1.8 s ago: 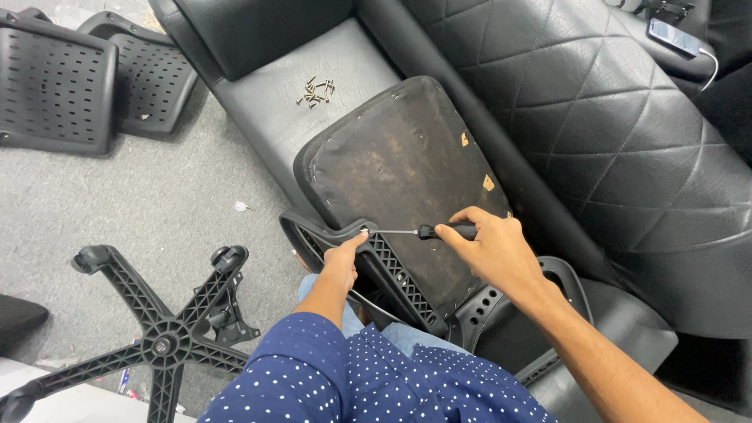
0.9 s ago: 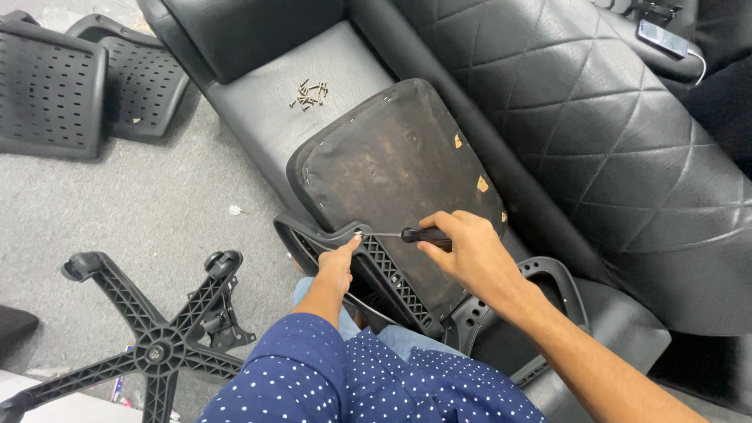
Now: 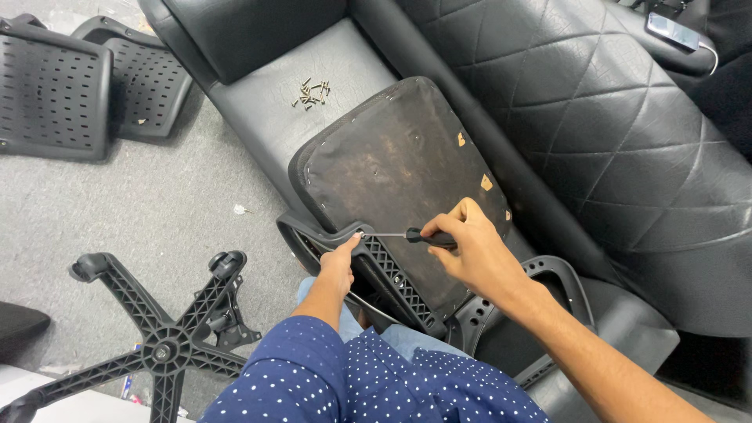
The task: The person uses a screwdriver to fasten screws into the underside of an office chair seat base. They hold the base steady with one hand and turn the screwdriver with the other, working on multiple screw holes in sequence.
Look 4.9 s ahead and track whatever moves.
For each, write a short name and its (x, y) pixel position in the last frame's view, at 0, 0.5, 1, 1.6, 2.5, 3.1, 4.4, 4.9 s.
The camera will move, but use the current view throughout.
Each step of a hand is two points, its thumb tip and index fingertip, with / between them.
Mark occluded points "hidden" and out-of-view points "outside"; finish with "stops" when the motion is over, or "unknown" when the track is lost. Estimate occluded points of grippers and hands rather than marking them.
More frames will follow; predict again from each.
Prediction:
black-handled screwdriver: (417, 236) (421, 238) (419, 238) (421, 241) (422, 230) (420, 236) (437, 243) (389, 202)
black chair seat with attached armrest: (398, 189) (397, 189) (399, 191) (402, 192) (400, 192) (400, 192) (400, 190) (385, 179)
left hand: (358, 234)/(352, 255) (348, 229)/(350, 251) (344, 229)/(352, 249) (344, 229)/(348, 251) (344, 231)/(351, 249) (343, 231)/(349, 251) (347, 227)/(351, 247) (349, 224)/(353, 244)
right hand: (431, 253)/(428, 230) (436, 254)/(442, 232) (428, 243)/(443, 227) (432, 243)/(453, 241) (436, 214)/(461, 219) (435, 250)/(436, 229) (457, 261)/(458, 265) (376, 236)/(385, 231)

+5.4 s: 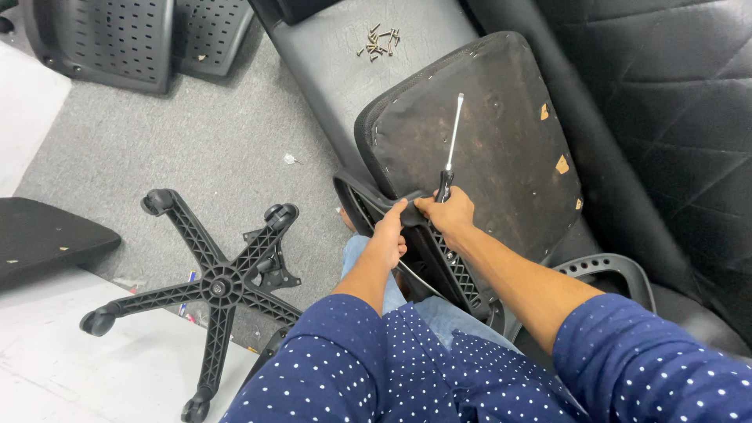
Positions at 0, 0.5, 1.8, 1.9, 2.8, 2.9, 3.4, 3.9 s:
black-handled screwdriver: (448, 172) (462, 182) (468, 159) (473, 153) (497, 86) (500, 106) (493, 184) (503, 208)
black chair seat with attached armrest: (469, 153) (481, 153) (579, 101) (579, 101) (579, 101) (579, 101) (579, 101) (557, 99)
metal screw: (415, 211) (416, 210) (418, 193) (418, 184) (438, 48) stops
left hand: (403, 200)/(407, 223) (397, 199)/(402, 226) (419, 186)/(421, 175) (419, 175)/(419, 167) (445, 82)/(439, 79) (443, 101)/(442, 101) (427, 168)/(426, 171) (429, 200)/(428, 203)
right hand: (417, 203)/(434, 199) (425, 209)/(438, 205) (439, 183)/(444, 187) (443, 174)/(444, 178) (474, 104)/(470, 109) (475, 124)/(471, 129) (479, 206)/(478, 211) (506, 222)/(514, 224)

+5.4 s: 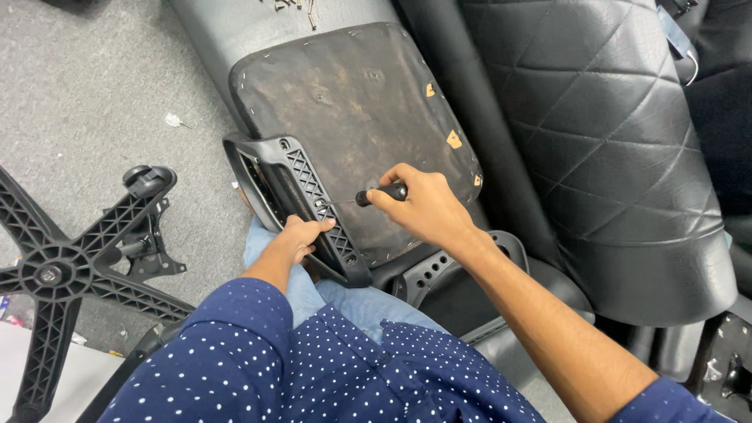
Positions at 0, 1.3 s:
black chair seat with attached armrest: (353, 143) (332, 141)
left hand: (332, 222)/(308, 221) (348, 244)/(309, 236)
right hand: (373, 197)/(386, 189) (369, 181)/(384, 173)

